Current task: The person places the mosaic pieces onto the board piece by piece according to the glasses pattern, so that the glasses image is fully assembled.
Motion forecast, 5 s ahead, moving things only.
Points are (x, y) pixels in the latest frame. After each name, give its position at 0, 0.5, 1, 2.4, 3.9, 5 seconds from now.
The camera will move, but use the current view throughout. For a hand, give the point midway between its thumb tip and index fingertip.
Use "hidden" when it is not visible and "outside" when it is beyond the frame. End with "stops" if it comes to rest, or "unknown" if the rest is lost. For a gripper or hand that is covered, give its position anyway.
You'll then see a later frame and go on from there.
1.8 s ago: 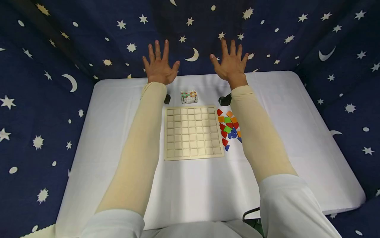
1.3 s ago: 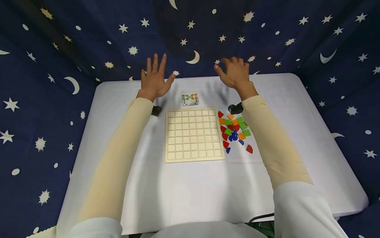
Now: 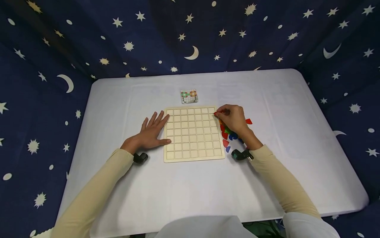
orange square tile: (222, 121) (222, 121) (222, 121) (219, 118) (206, 118) (206, 118)
red quarter-circle tile: (222, 128) (222, 128) (222, 128) hidden hidden (212, 123)
right hand: (217, 112) (214, 115) (223, 118) (220, 120) (219, 125) (212, 122)

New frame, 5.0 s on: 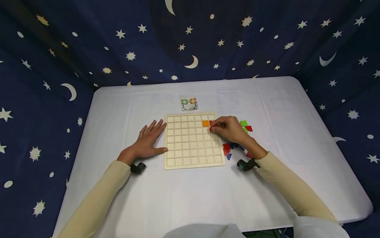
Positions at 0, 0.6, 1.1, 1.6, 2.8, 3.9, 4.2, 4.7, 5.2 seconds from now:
red quarter-circle tile: (212, 129) (198, 124) stops
orange square tile: hidden (232, 120) (232, 120) hidden (209, 125) (199, 130) stops
right hand: (212, 128) (198, 123) (202, 123) (221, 120) (209, 126) (213, 132) (227, 135) (232, 134) (231, 133)

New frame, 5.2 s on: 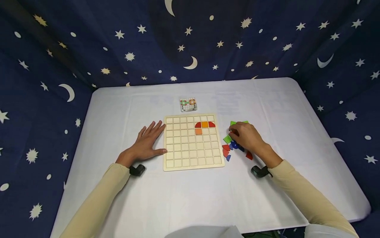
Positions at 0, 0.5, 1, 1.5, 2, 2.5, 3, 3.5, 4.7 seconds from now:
red quarter-circle tile: (231, 131) (227, 132) (199, 137) stops
orange square tile: (241, 127) (241, 127) (241, 127) (241, 127) (241, 127) (241, 127) (238, 128) (235, 130) (207, 138)
right hand: (230, 134) (226, 135) (198, 141) (200, 141) (200, 140) (197, 129) (225, 129) (237, 131) (212, 142)

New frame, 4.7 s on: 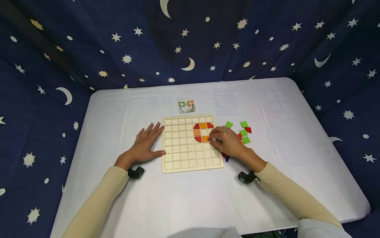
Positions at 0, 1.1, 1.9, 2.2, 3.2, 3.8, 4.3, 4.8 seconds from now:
red quarter-circle tile: (240, 136) (238, 140) (213, 138) stops
orange square tile: (240, 146) (240, 146) hidden hidden hidden (242, 148) (242, 145) (226, 137)
right hand: (210, 143) (238, 141) (215, 139) (211, 139) (228, 147) (242, 150) (245, 149) (228, 141)

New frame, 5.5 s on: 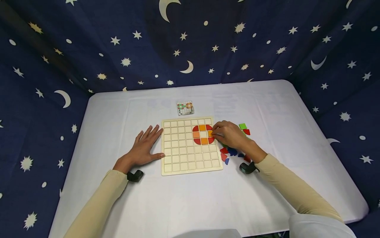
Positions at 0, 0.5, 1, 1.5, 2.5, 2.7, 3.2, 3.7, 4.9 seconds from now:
blue half-circle tile: hidden hidden hidden (240, 151) (214, 146) (213, 145) stops
blue half-circle tile: hidden hidden hidden (233, 154) hidden hidden hidden (232, 152) (213, 154)
right hand: (212, 137) (214, 137) (231, 151) (238, 154) (216, 148) (214, 148) (212, 148) (229, 152) (214, 156)

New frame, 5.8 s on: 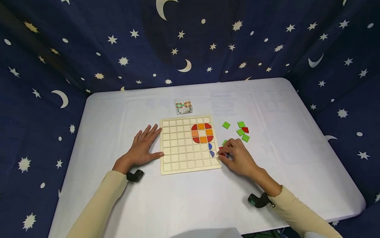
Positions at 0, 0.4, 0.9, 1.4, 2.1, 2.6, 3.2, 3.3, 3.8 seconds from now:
blue half-circle tile: hidden hidden (229, 155) (217, 158) (207, 163) stops
green square tile: (225, 142) (225, 142) (225, 142) (225, 142) (225, 142) (225, 142) (226, 148) (227, 149) (227, 152)
right hand: (220, 156) (225, 150) (229, 155) (215, 162) (208, 164) (207, 165) (218, 152) (223, 151) (228, 154)

